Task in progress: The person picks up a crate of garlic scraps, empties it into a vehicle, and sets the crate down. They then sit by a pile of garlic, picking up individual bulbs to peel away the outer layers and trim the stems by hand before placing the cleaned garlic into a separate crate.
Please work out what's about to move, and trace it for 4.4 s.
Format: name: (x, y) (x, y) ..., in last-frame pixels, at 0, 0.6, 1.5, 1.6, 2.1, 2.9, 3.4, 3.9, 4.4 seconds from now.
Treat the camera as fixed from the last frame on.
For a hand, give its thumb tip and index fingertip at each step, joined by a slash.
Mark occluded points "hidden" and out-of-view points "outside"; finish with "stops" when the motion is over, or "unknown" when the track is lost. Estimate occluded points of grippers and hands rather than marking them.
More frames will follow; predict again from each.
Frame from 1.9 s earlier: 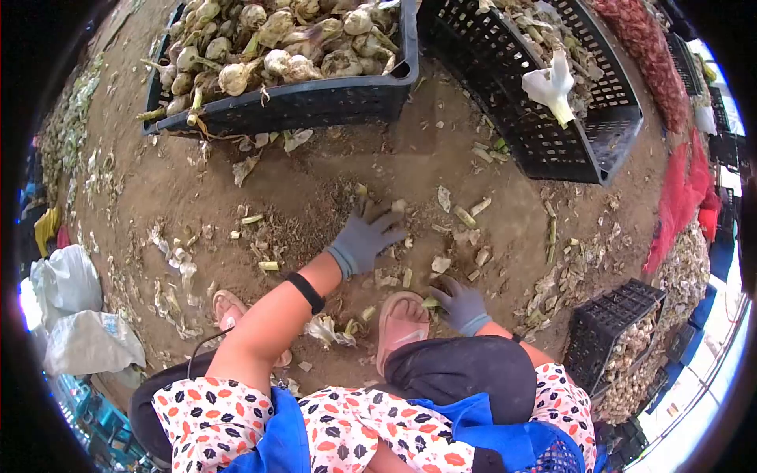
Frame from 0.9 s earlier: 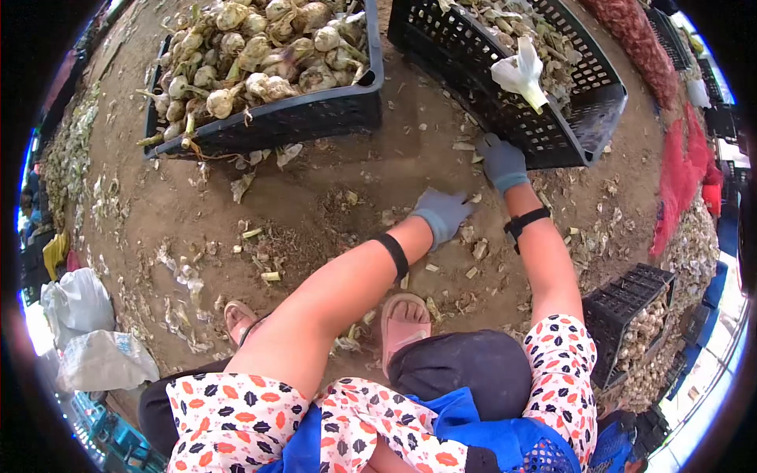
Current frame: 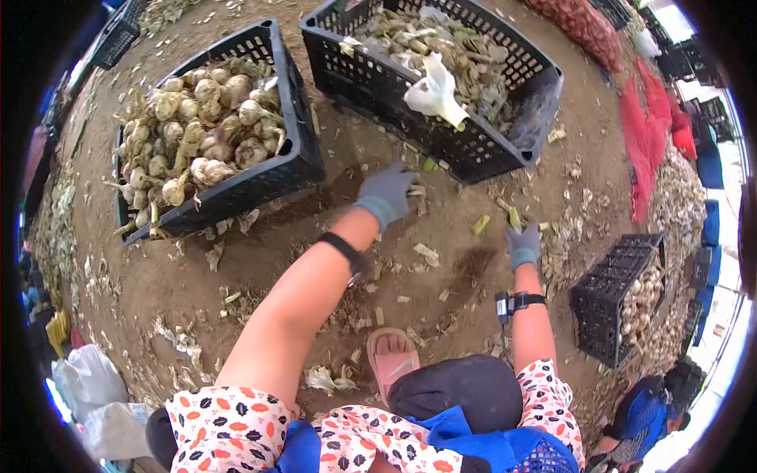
handful of green garlic stem scraps: (512, 216) (425, 240) hidden hidden hidden hidden hidden hidden hidden
handful of dry garlic stalks: hidden hidden hidden hidden hidden (532, 279) (542, 226) (496, 199) (611, 136)
left hand: (411, 200)/(412, 177) (422, 252)/(413, 233) (366, 313)/(377, 295) (372, 316)/(381, 297) (333, 304)/(339, 286) (355, 302)/(366, 292) (360, 306)/(370, 295) (354, 305)/(363, 293) (351, 315)/(360, 299)
right hand: (509, 226)/(522, 217) (427, 256)/(429, 246) (429, 173)/(419, 160) (431, 167)/(425, 156) (391, 166)/(396, 155) (531, 286)/(547, 284) (539, 228)/(556, 222) (480, 209)/(497, 190) (598, 119)/(605, 113)

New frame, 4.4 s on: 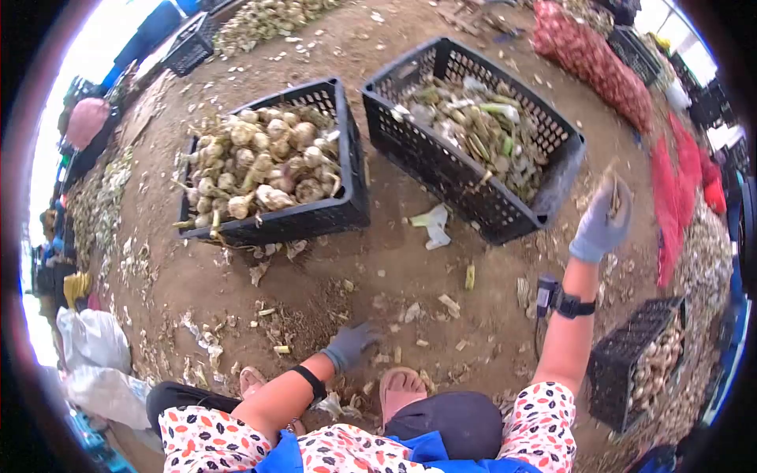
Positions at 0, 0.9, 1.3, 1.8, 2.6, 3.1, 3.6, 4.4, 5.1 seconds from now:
black plastic scrap crate: (473, 136) (473, 136) (474, 151) (487, 260) (506, 292) (429, 406) (124, 464) hidden hidden
white garlic husk with stem: (433, 223) (485, 58) hidden hidden hidden hidden hidden hidden hidden
left hand: (371, 348)/(382, 335) (369, 351)/(382, 336) (372, 350)/(384, 334) (348, 294)/(352, 281) (424, 236)/(433, 220) (105, 425)/(94, 348) unknown
right hand: (601, 180)/(610, 174) (492, 182)/(508, 146) (476, 230)/(492, 228) (467, 389)/(486, 378) (535, 401)/(533, 400) unknown

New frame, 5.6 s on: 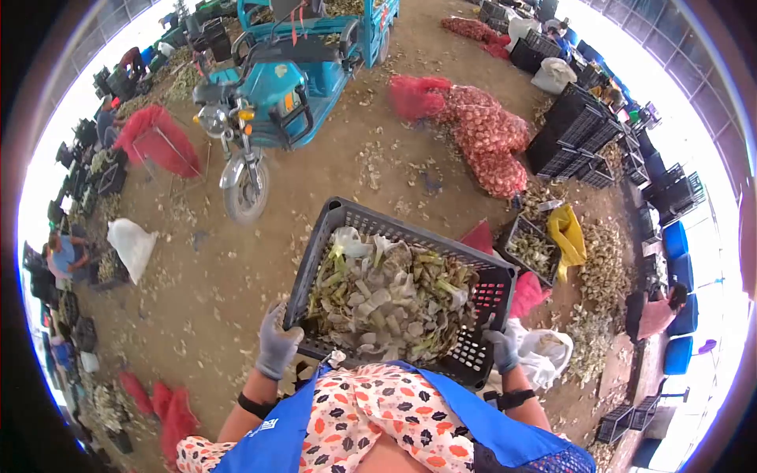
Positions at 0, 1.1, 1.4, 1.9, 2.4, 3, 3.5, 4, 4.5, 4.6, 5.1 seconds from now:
black plastic scrap crate: (400, 293) (441, 55) (437, 21) outside outside outside outside outside outside outside outside
left hand: (298, 332)/(299, 302) (394, 44)/(398, 38) (401, 18)/(400, 13) outside outside outside outside outside unknown
right hand: (488, 333)/(487, 328) (491, 91)/(491, 89) (485, 42)/(484, 41) outside outside outside outside outside unknown

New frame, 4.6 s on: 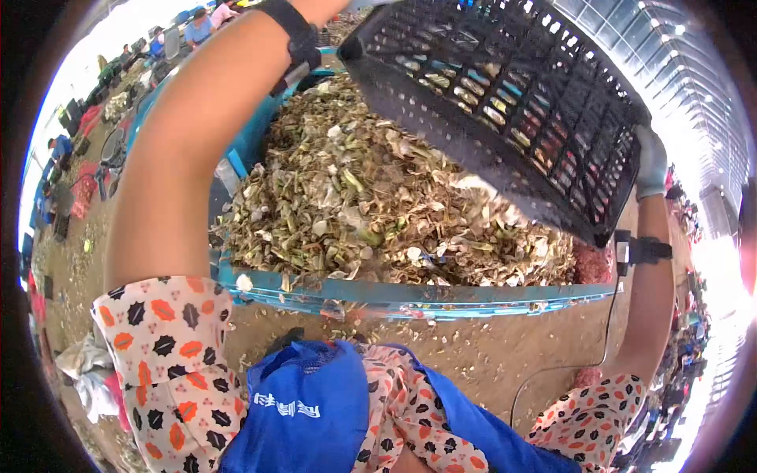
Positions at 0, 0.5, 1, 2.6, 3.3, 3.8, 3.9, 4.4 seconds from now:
black plastic scrap crate: (503, 112) outside hidden (55, 262) (44, 268) hidden hidden hidden

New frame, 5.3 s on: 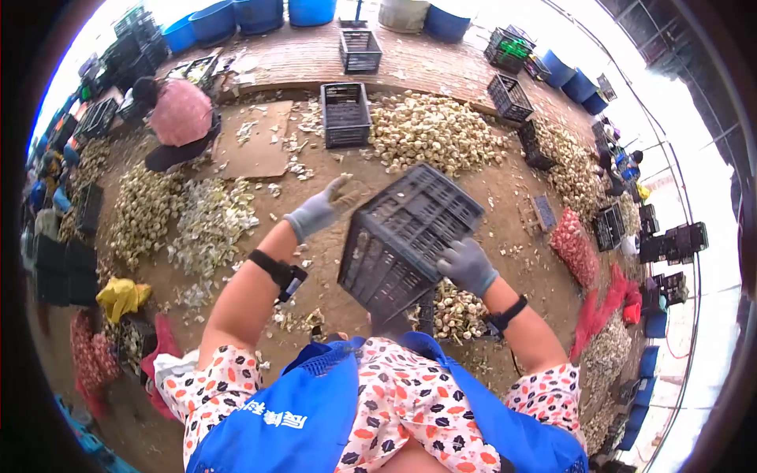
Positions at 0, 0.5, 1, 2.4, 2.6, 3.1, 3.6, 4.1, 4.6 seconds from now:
black plastic scrap crate: (408, 246) (364, 165) (326, 180) (381, 198) stops
left hand: (354, 201)/(351, 183) (380, 149)/(379, 148) (345, 156)/(340, 155) (455, 165)/(449, 162) (471, 149)/(468, 149) (495, 134)/(491, 135) (510, 143)/(508, 146) (531, 154)/(528, 157) (496, 160)/(494, 160)
right hand: (447, 269)/(446, 267) (464, 198)/(459, 188) (511, 229)/(508, 230) (554, 223)/(550, 225) (557, 210)/(553, 213) (569, 170)/(567, 172) (570, 160)/(567, 162) (569, 138)/(567, 139) (567, 139)/(564, 141)

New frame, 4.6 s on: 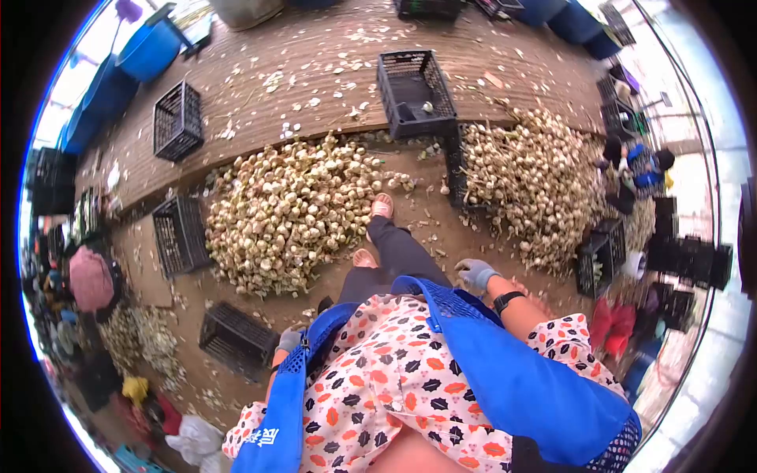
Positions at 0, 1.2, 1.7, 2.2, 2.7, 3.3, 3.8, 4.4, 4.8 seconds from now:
left hand: (306, 328)/(307, 323) (330, 284)/(333, 280) (317, 290)/(319, 286) (332, 267)/(333, 263) (389, 270)/(387, 270) (414, 206)/(414, 203) (429, 196)/(429, 193) (417, 191)/(417, 186) (419, 192)/(419, 187)
right hand: (461, 272)/(458, 268) (499, 182)/(494, 182) (471, 218)/(467, 215) (500, 225)/(497, 222) (497, 198)/(492, 198) (453, 200)/(450, 201) (439, 198)/(441, 191) (400, 161)/(403, 151) (381, 155)/(386, 151)

